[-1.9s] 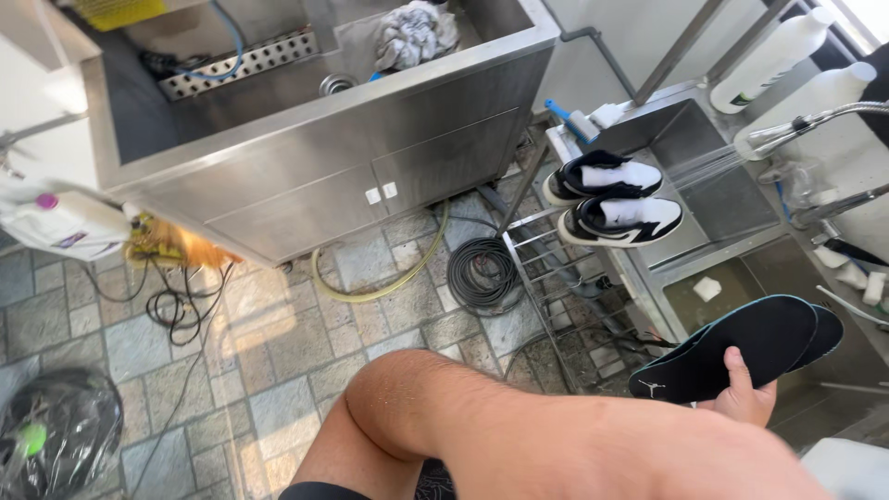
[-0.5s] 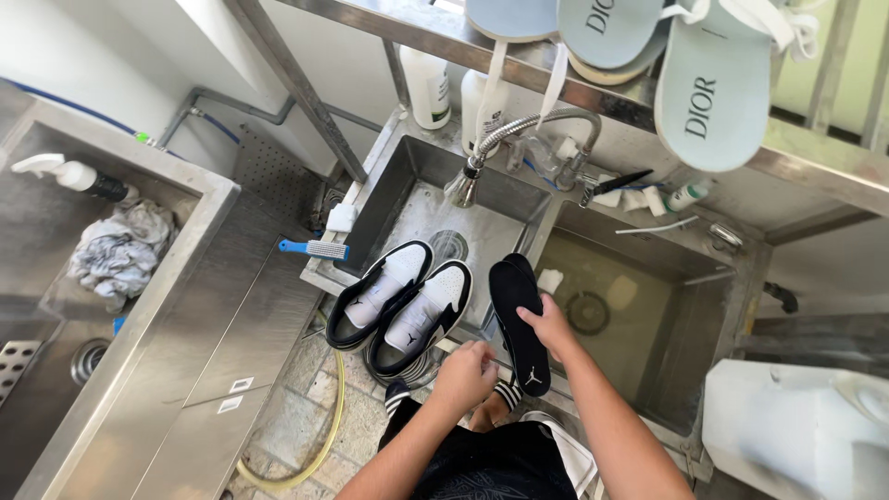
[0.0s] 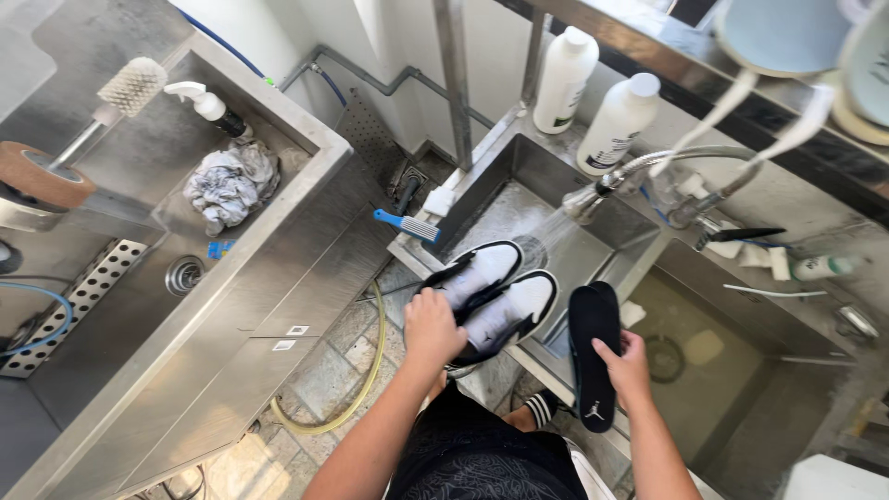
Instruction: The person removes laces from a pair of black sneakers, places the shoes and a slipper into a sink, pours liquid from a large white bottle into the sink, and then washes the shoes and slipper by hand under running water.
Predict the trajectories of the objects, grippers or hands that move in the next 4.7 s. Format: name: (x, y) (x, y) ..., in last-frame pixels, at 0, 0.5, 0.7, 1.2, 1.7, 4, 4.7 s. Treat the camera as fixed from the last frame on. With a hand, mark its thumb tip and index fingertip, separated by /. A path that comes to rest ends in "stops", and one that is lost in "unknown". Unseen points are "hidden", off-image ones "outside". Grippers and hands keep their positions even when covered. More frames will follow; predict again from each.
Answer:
pair of black and white sneakers: (486, 299) (480, 293) (465, 284) (450, 271) (448, 263) (299, 192) (322, 170)
pair of black insoles: (594, 354) (600, 356) (603, 351) (606, 350) (603, 359) hidden (607, 331)
left hand: (457, 329)/(441, 304) (450, 316)/(449, 300) (431, 298)/(434, 283) (407, 272)/(416, 261) (411, 262)/(420, 249) (249, 202)/(247, 188) (263, 145)/(279, 135)
right hand: (594, 340)/(617, 329) (603, 347)/(618, 344) (606, 344)/(621, 343) (608, 342)/(622, 340) (615, 360)/(625, 358) unknown

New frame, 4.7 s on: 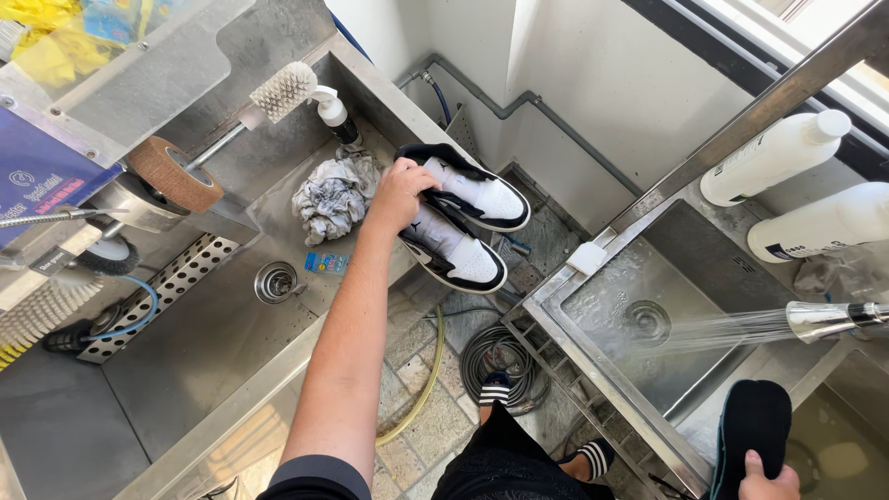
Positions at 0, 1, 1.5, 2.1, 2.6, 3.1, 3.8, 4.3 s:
pair of black and white sneakers: (458, 219) (530, 268) stops
pair of black insoles: (751, 439) (715, 436) outside (814, 484) (595, 338) (576, 332) (683, 397) (683, 397)
black shoelaces: hidden hidden outside outside (633, 336) (780, 438) outside outside
left hand: (417, 194)/(436, 187) (472, 229)/(486, 208) outside (688, 402)/(746, 434) (565, 314)/(544, 302) (558, 312)/(530, 297) (688, 416)/(693, 380) (724, 458)/(727, 442)
right hand: (750, 445)/(768, 456) (716, 432)/(722, 437) outside/(807, 489) (761, 466)/(750, 443) (591, 356)/(606, 334) (636, 419)/(645, 404) outside outside

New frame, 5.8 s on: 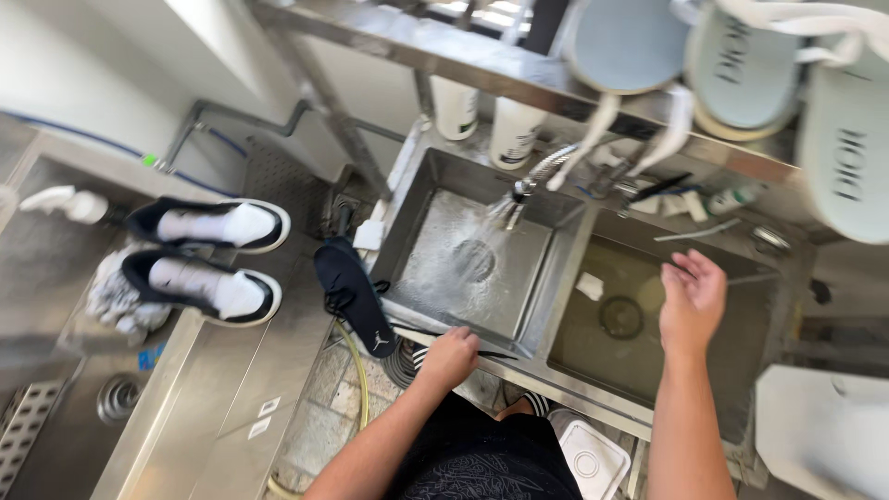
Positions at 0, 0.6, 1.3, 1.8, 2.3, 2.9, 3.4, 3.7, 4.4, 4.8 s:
black shoelaces: (479, 351) (452, 349) (457, 333) stops
large white plastic jug: (825, 431) (844, 410) (619, 356) (601, 340) (595, 342) (586, 339) (603, 348) (611, 359) (616, 357) (614, 334)
small white screw cap: hidden outside (746, 345) (582, 314) (571, 309) (552, 300) (589, 308) (588, 310) (533, 328) (526, 311)
left hand: (475, 354)/(471, 350) (427, 355)/(425, 344) (614, 348)/(653, 320) (558, 325)/(600, 309) (569, 335)/(586, 284) (572, 298)/(542, 277) (577, 324)/(604, 310) (589, 329)/(602, 295) (524, 301)/(539, 330) (519, 285)/(533, 305)
right hand: (673, 273)/(697, 257) outside (631, 368)/(661, 347) (607, 351)/(636, 333) (617, 361)/(630, 334) (609, 375)/(628, 349) (615, 368)/(631, 357) (627, 375)/(643, 362) (598, 310)/(626, 314) (556, 265)/(586, 269)

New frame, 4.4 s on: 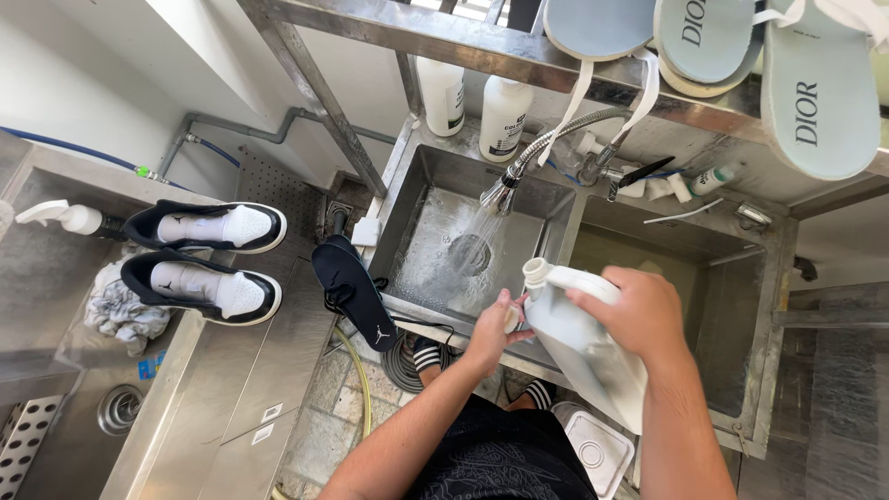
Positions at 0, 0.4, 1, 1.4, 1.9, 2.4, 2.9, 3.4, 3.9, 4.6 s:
large white plastic jug: (590, 340) (588, 317) (604, 295) (607, 291) (579, 325) (596, 341) (630, 333) (630, 330) (601, 326) (621, 325)
small white screw cap: (511, 318) (505, 302) (574, 219) (614, 170) (454, 285) hidden hidden hidden hidden hidden
left hand: (501, 292)/(518, 319) (498, 276)/(512, 295) (577, 186)/(575, 195) (620, 155)/(620, 156) (478, 276)/(477, 278) (539, 349)/(519, 327) (525, 354)/(512, 328) (524, 299)/(518, 261) (512, 302)/(514, 277) (517, 300)/(517, 272)
right hand: (569, 296)/(597, 298) (529, 255)/(558, 257) (534, 254)/(554, 257) (533, 250)/(555, 251) (525, 259)/(549, 257) (521, 276)/(545, 268) (516, 294)/(534, 280) (517, 260)/(528, 262) (682, 305)/(681, 293) (553, 314)/(557, 287)

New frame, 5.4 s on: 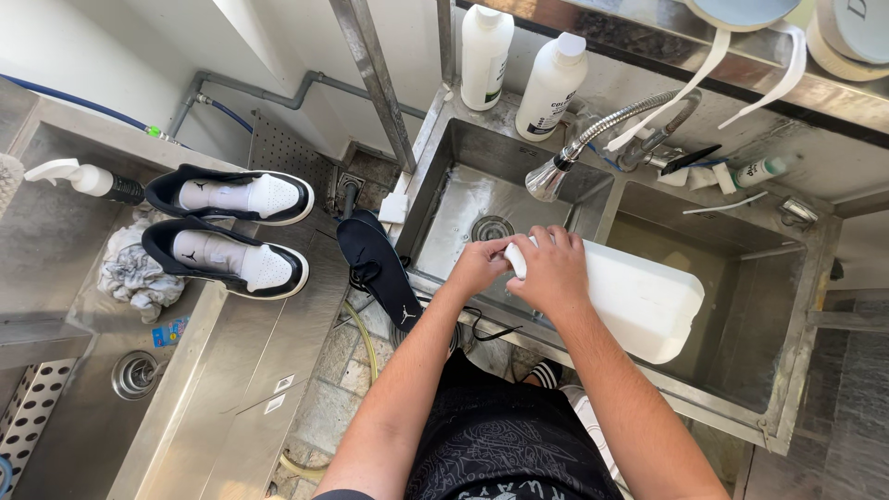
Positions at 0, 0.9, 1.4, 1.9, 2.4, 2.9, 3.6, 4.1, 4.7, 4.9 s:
large white plastic jug: (618, 296) (628, 301) (628, 291) (621, 304) (627, 278) (623, 275) (625, 279) (621, 275) (629, 297) (633, 294)
left hand: (513, 263)/(516, 240) (495, 341)/(491, 328) (487, 320)/(487, 312) (542, 327)/(530, 262) (550, 321)/(528, 262) (544, 322)/(530, 267) (542, 320)/(527, 270) (542, 320)/(529, 276) (524, 306)/(519, 290) (521, 300)/(519, 294)
right hand: (520, 281)/(519, 245) (520, 253)/(516, 234) (514, 256)/(512, 237) (535, 246)/(536, 233) (518, 233)/(515, 227) (517, 233)/(512, 230) (509, 240)/(514, 229) (502, 239)/(504, 229) (523, 251)/(525, 236) (520, 242)/(526, 231)

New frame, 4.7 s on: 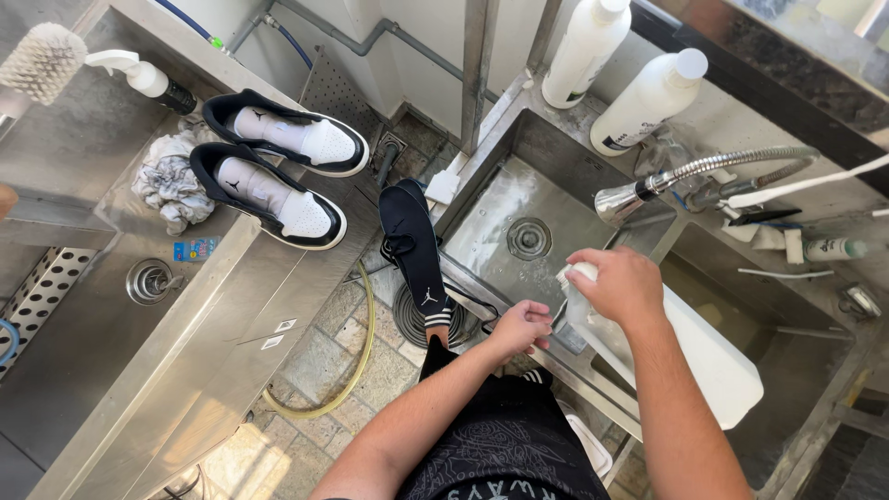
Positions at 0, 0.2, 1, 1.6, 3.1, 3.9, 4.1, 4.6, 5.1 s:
large white plastic jug: (667, 347) (669, 344) (659, 338) (644, 317) (648, 319) (653, 330) (643, 321) (646, 323) (652, 323)
small white screw cap: hidden hidden hidden hidden (484, 284) (492, 266) stops
left hand: (548, 329)/(546, 312) (547, 322)/(545, 316) (541, 316)/(542, 310) (522, 303)/(526, 302) (478, 274)/(487, 267) (487, 251)/(492, 258) (490, 253)/(493, 251) (487, 254)/(491, 252) (478, 252)/(489, 248)
right hand: (569, 275)/(573, 262) (566, 266)/(573, 257) (557, 264)/(563, 255) (534, 256)/(544, 251) stops

